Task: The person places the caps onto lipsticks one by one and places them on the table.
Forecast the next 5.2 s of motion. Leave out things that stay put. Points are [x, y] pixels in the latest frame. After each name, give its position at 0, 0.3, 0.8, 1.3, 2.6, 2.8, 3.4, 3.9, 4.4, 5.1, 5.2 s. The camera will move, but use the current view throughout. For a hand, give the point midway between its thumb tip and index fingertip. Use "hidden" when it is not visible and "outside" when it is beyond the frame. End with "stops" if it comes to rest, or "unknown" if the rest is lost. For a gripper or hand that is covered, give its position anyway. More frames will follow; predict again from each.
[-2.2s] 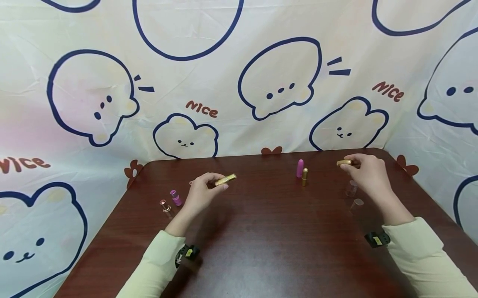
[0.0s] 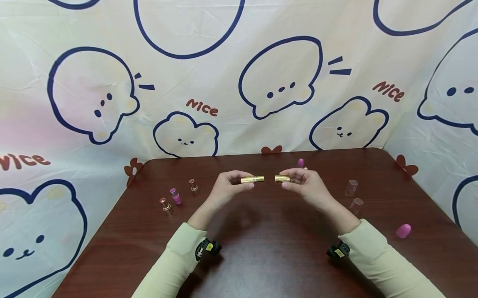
gold lipstick base: [252, 180] [256, 180] [259, 181] [260, 183] [258, 186] [257, 187] [268, 175] [277, 171] [284, 178] stops
gold lipstick cap: [282, 179] [280, 180] [278, 181] [275, 182] [272, 185] [270, 185] [278, 171] [283, 166] [287, 170] stops
left hand: [249, 182] [252, 183] [255, 184] [258, 185] [258, 188] [256, 190] [235, 191] [213, 192] [178, 181] [148, 186] [148, 187]
right hand: [276, 180] [274, 181] [271, 183] [269, 184] [264, 186] [264, 186] [271, 172] [276, 168] stops

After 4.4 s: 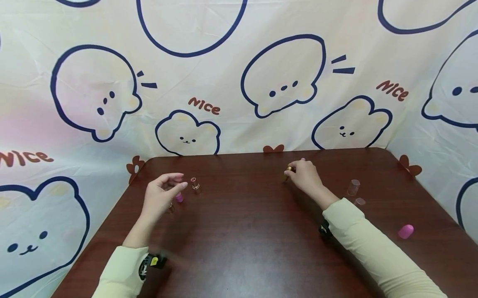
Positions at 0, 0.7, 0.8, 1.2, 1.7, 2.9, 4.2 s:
rose-gold lipstick base: [170, 206] [170, 206] [170, 206] [170, 206] [167, 202] [167, 203] [169, 195]
left hand: [180, 179] [150, 184] [149, 185] [154, 193] [163, 202] [165, 208] [168, 203]
right hand: [281, 171] [281, 171] [280, 170] [279, 170] [280, 171] [296, 168] [342, 190]

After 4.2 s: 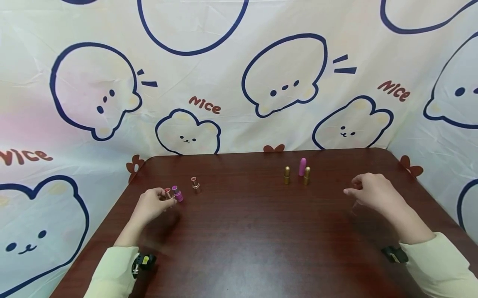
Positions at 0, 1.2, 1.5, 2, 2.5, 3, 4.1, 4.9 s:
rose-gold lipstick base: [169, 195] [197, 191] [205, 190] [218, 187] [228, 184] [238, 184] [256, 187] [261, 189]
clear lipstick cap: hidden [359, 205] [354, 201] [337, 195] [322, 185] [307, 182] [285, 184] [276, 187]
left hand: [168, 202] [195, 197] [202, 196] [213, 193] [222, 190] [231, 189] [250, 191] [256, 192]
right hand: [343, 190] [354, 209] [349, 204] [335, 194] [323, 184] [307, 181] [285, 183] [277, 186]

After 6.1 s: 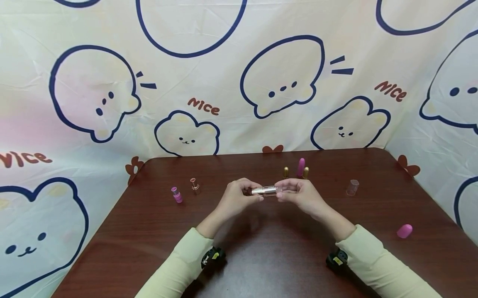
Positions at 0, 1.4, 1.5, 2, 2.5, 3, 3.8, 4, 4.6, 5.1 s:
rose-gold lipstick base: [263, 191] [285, 173] [286, 173] [295, 173] [296, 179] stops
clear lipstick cap: [272, 190] [292, 171] [293, 171] [299, 170] [298, 175] [296, 177] stops
left hand: [258, 194] [224, 198] [219, 199] [195, 203] [171, 202] [165, 198] [172, 195] stops
right hand: [271, 191] [292, 170] [293, 170] [298, 168] [293, 174] [290, 176] [288, 175] [288, 175] [290, 175] [297, 174]

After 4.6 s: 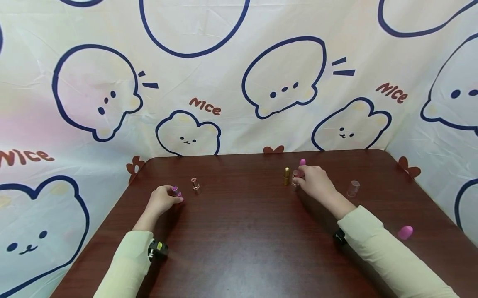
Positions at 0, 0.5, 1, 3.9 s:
pink lipstick base: [177, 194] [177, 194] [177, 194] [188, 189]
right hand: [291, 176] [298, 174] [316, 174] unknown

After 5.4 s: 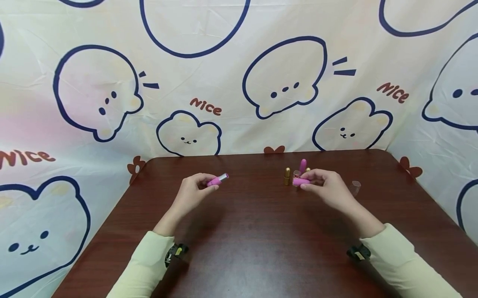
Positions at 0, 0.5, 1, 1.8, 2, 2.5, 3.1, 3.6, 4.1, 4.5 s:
pink lipstick base: [217, 180] [227, 180] [242, 181] [250, 185] [250, 186] [251, 188] [251, 189] [250, 189] stops
pink lipstick cap: [301, 182] [284, 181] [272, 183] [269, 184] [268, 185] [265, 188] [266, 189] [263, 189] stops
left hand: [213, 184] [222, 183] [236, 183] [246, 187] [247, 188] [249, 190] [251, 191] [249, 192] [247, 193] [246, 195]
right hand: [297, 182] [278, 181] [267, 183] [263, 184] [262, 185] [260, 187] [260, 188] [257, 189] stops

